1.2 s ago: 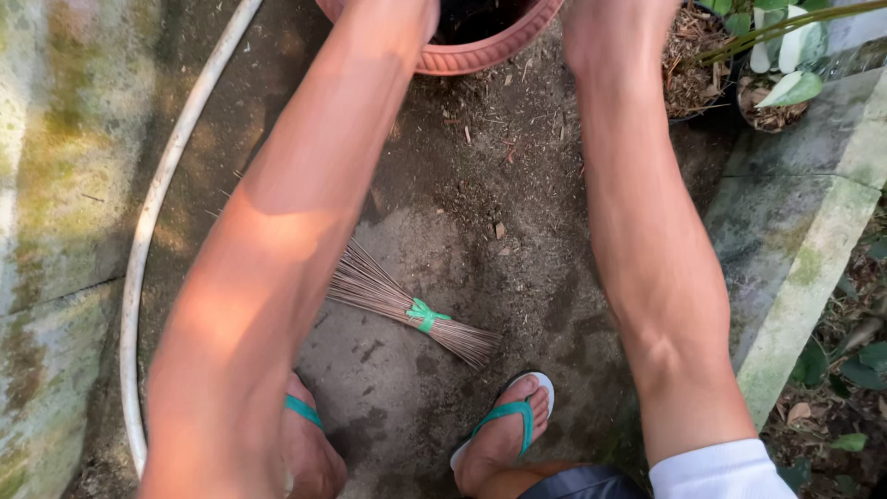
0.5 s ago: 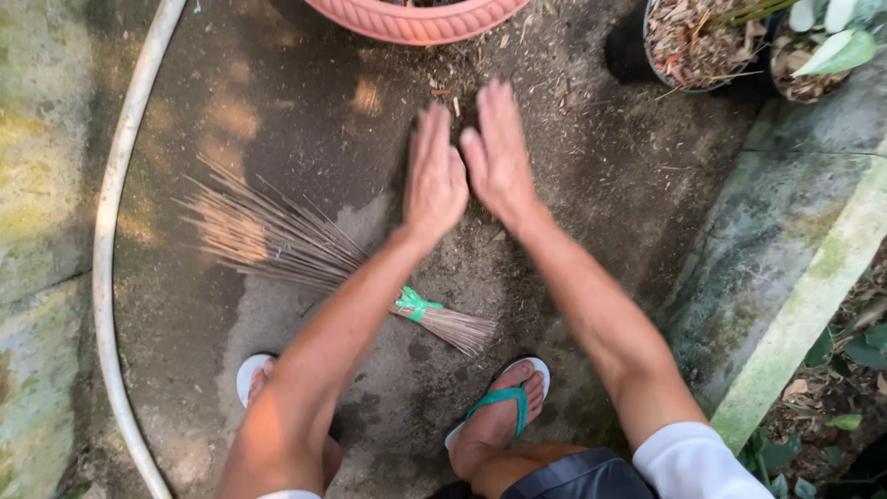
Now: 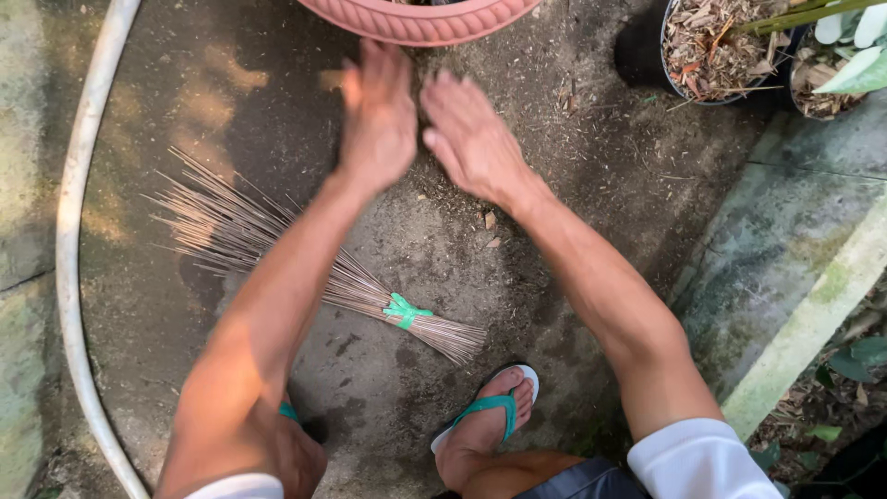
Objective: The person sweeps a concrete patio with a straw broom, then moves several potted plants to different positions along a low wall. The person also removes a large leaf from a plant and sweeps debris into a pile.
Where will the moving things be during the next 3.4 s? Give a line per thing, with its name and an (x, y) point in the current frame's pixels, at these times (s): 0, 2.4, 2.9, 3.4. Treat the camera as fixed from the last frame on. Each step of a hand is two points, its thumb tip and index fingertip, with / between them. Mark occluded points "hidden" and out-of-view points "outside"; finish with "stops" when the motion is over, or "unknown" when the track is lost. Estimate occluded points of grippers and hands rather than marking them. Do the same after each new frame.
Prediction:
left hand: (399, 96)/(395, 49) outside outside outside
right hand: (429, 133)/(428, 91) outside outside outside

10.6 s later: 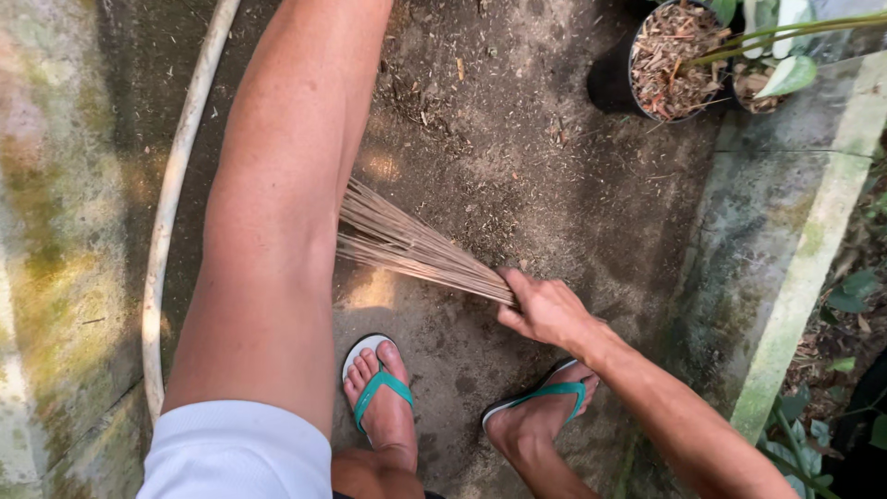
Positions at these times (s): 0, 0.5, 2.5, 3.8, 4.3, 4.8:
straw broom with green tie: (443, 263) (370, 66) (289, 22) (345, 79) (362, 208) (328, 218)
right hand: (500, 313)/(498, 275) (449, 135)/(459, 128) (333, 51)/(371, 58) (414, 160)/(434, 169) (431, 236)/(461, 223) (366, 264)/(389, 251)

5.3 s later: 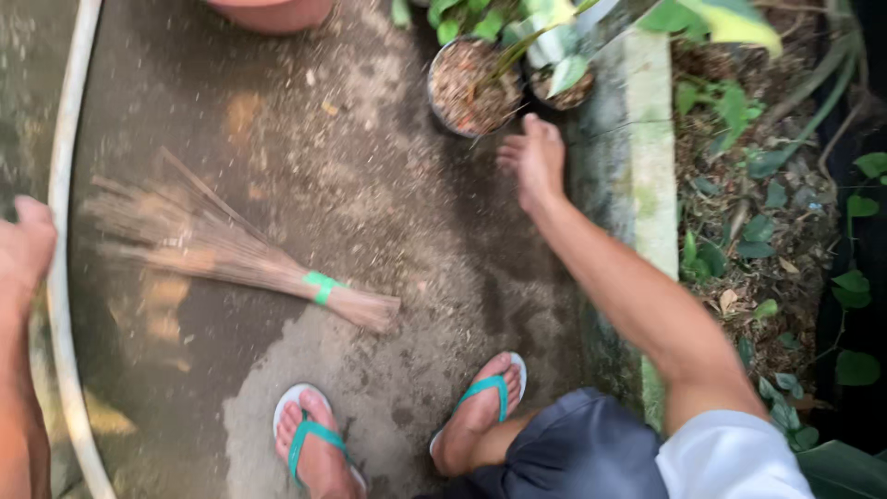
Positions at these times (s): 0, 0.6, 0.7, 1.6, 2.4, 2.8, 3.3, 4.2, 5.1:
black pot with yellow-green variegated plant: (474, 87) (519, 166) (535, 184) (557, 449) outside outside outside stops
small pot with pale-leaved plant and support pole: (561, 80) (561, 80) (561, 80) (561, 80) (561, 80) (561, 80) (561, 80) (561, 80) (606, 171)
left hand: (83, 236)/(48, 203) (455, 185)/(442, 171) (475, 193)/(472, 180) (553, 446)/(556, 419) outside outside outside (577, 329)/(568, 321) (592, 161)/(589, 162)
right hand: (531, 116)/(527, 121) (551, 180)/(531, 176) (574, 212)/(556, 204) outside/(565, 482) outside outside outside outside outside

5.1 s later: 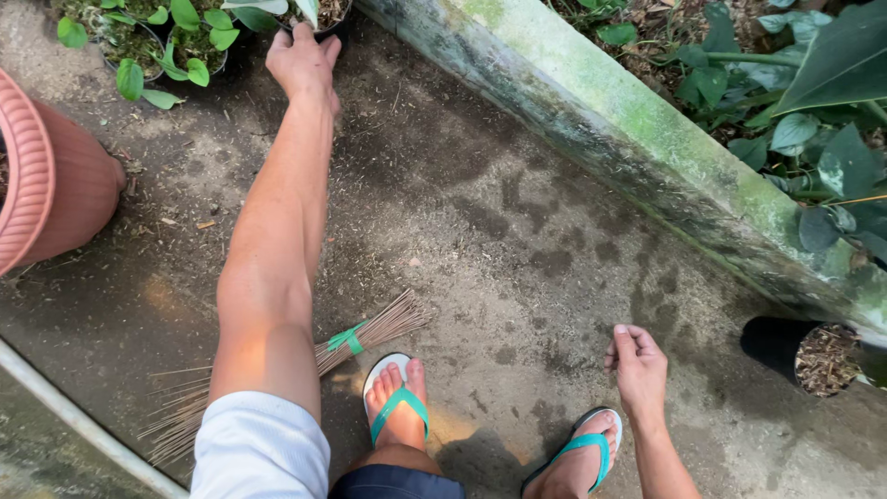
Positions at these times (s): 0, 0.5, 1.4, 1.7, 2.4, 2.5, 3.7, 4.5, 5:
straw broom with green tie: (326, 355) (326, 355) (326, 355) (326, 355) (326, 355) (326, 355) (326, 355) (326, 355) (238, 369)
small pot with pale-leaved plant and support pole: (316, 14) (369, 76) (678, 416) (759, 438) (796, 375) (803, 369) (803, 371) (766, 352) (766, 352)
left hand: (301, 24)/(309, 21) (337, 102)/(350, 97) (660, 399)/(650, 391) (744, 424)/(737, 414) (754, 354)/(757, 346) (761, 351)/(764, 342) (782, 377)/(757, 342) (671, 369)/(670, 324) (273, 368)/(256, 346)
right hand: (619, 330)/(613, 333) (598, 334)/(592, 328) (677, 424)/(655, 408) (751, 448)/(731, 434) (797, 395)/(787, 372) (795, 389)/(789, 368) (796, 389)/(796, 372) (693, 388)/(689, 386) (490, 341)/(488, 334)

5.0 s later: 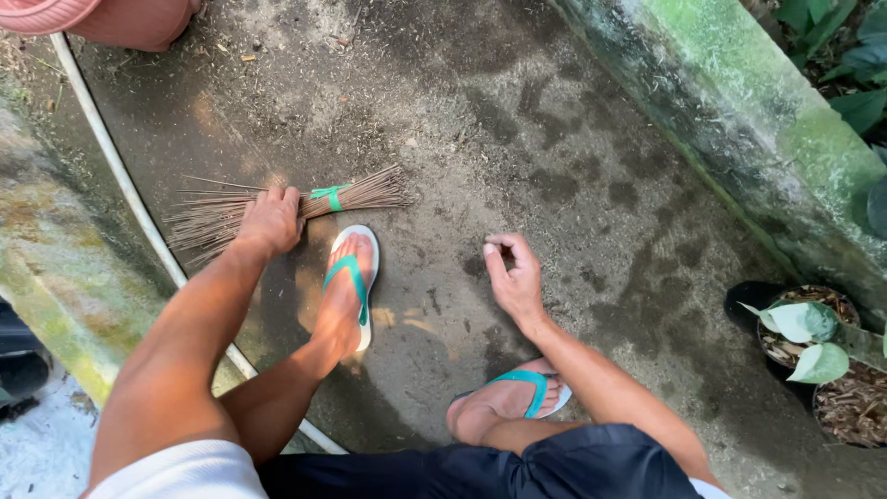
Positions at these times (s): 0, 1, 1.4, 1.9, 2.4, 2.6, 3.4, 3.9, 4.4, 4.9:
straw broom with green tie: (277, 211) (455, 116) (741, 351) (675, 388) (566, 402) (616, 460) (512, 306) (481, 280) (575, 356) (615, 292)
left hand: (303, 219)/(296, 195) (458, 247)/(487, 211) (470, 280)/(488, 254) (465, 239)/(486, 213) (476, 265)/(498, 242) (484, 272)/(504, 249) (509, 305)/(541, 267) (546, 329)/(576, 294) (560, 369)/(590, 316) (544, 333)/(576, 272)
right hand: (490, 246)/(492, 240) (472, 243)/(490, 207) (576, 258)/(573, 271) (555, 309)/(568, 318) (509, 324)/(521, 326) (548, 368)/(541, 362) (444, 340)/(463, 348) (445, 321)/(473, 320) (517, 361)/(516, 362) (567, 306)/(587, 315)

